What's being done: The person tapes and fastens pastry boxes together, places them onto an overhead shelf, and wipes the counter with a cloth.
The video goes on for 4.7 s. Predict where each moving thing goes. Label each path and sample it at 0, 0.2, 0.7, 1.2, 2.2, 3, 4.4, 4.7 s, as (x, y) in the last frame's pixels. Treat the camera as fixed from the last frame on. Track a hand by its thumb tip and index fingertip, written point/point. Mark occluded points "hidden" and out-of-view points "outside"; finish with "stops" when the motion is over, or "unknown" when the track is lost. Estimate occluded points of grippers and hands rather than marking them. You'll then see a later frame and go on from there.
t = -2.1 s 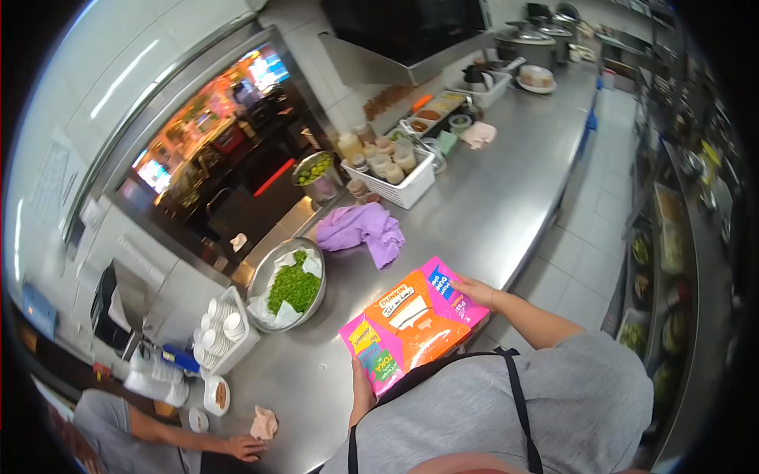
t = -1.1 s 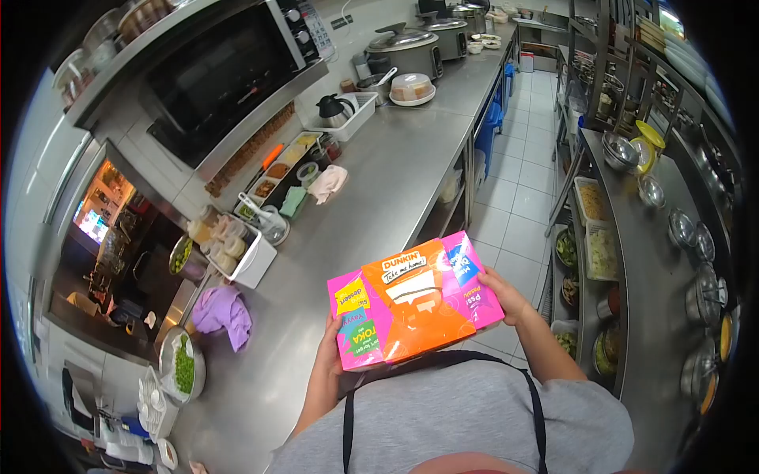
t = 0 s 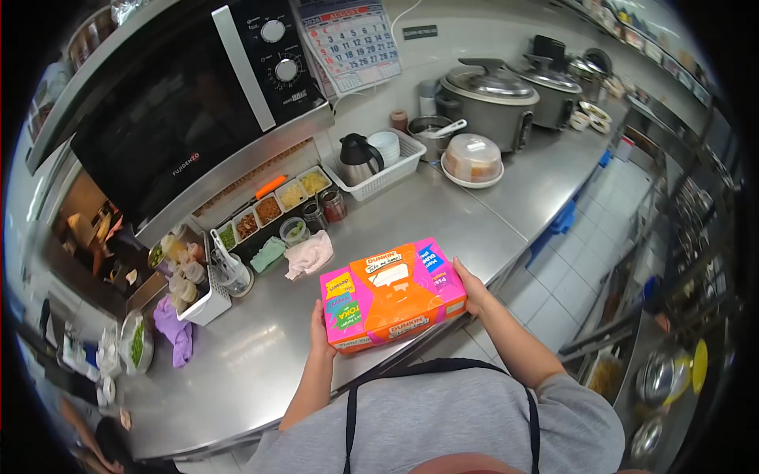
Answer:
pink and orange Dunkin' pastry box: (393, 293) (396, 276) (393, 274) (409, 245) (415, 229) (169, 48) (130, 51) (150, 31)
left hand: (318, 300)/(336, 297) (326, 299)/(321, 296) (345, 325)/(351, 324) (321, 295)/(299, 303) (419, 293)/(384, 298) unknown
right hand: (455, 259)/(437, 270) (450, 225)/(443, 229) (416, 223)/(412, 216) (462, 300)/(452, 296) (462, 208)/(450, 192) outside outside outside

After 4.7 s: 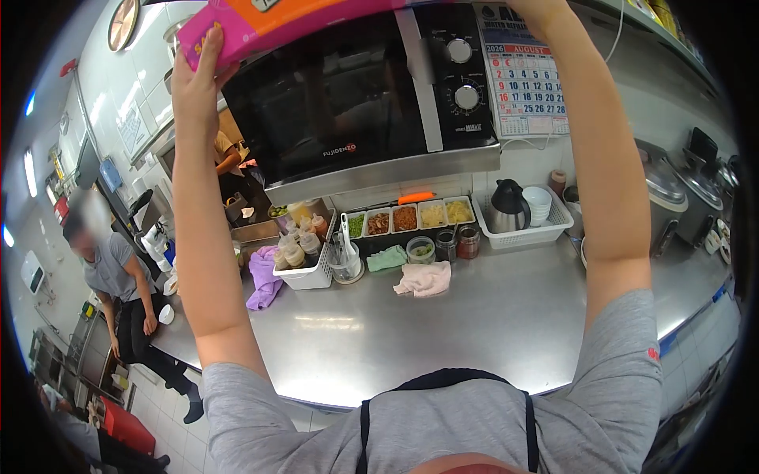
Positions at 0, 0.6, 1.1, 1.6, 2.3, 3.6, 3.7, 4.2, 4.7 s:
pink and orange Dunkin' pastry box: (320, 12) (253, 230) (403, 337) (428, 358) (446, 353) hidden hidden hidden hidden
left hand: (210, 31)/(212, 30) (154, 309)/(136, 280) (354, 387)/(330, 362) (377, 316)/(364, 294) (383, 335)/(396, 335) (390, 113)/(411, 94) (356, 177)/(372, 147) (273, 291)/(256, 222) (175, 270)/(122, 245)
right hand: outside (366, 228)/(388, 128) (462, 371)/(474, 338) (446, 319)/(455, 289) (501, 369)/(512, 339) unknown

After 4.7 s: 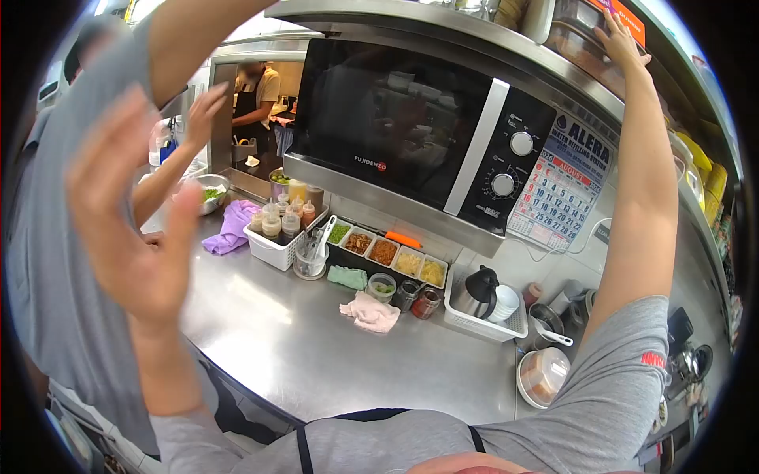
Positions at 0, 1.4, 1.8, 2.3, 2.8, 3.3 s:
left hand: (199, 180)/(170, 121) (88, 319)/(63, 330) outside (231, 470)/(231, 469) (150, 392)/(149, 394) (151, 313)/(156, 316)
right hand: (597, 28)/(603, 7) (692, 200)/(699, 159) (366, 370)/(361, 357) (330, 375)/(329, 372) (294, 327)/(295, 324) (211, 236)/(213, 224)

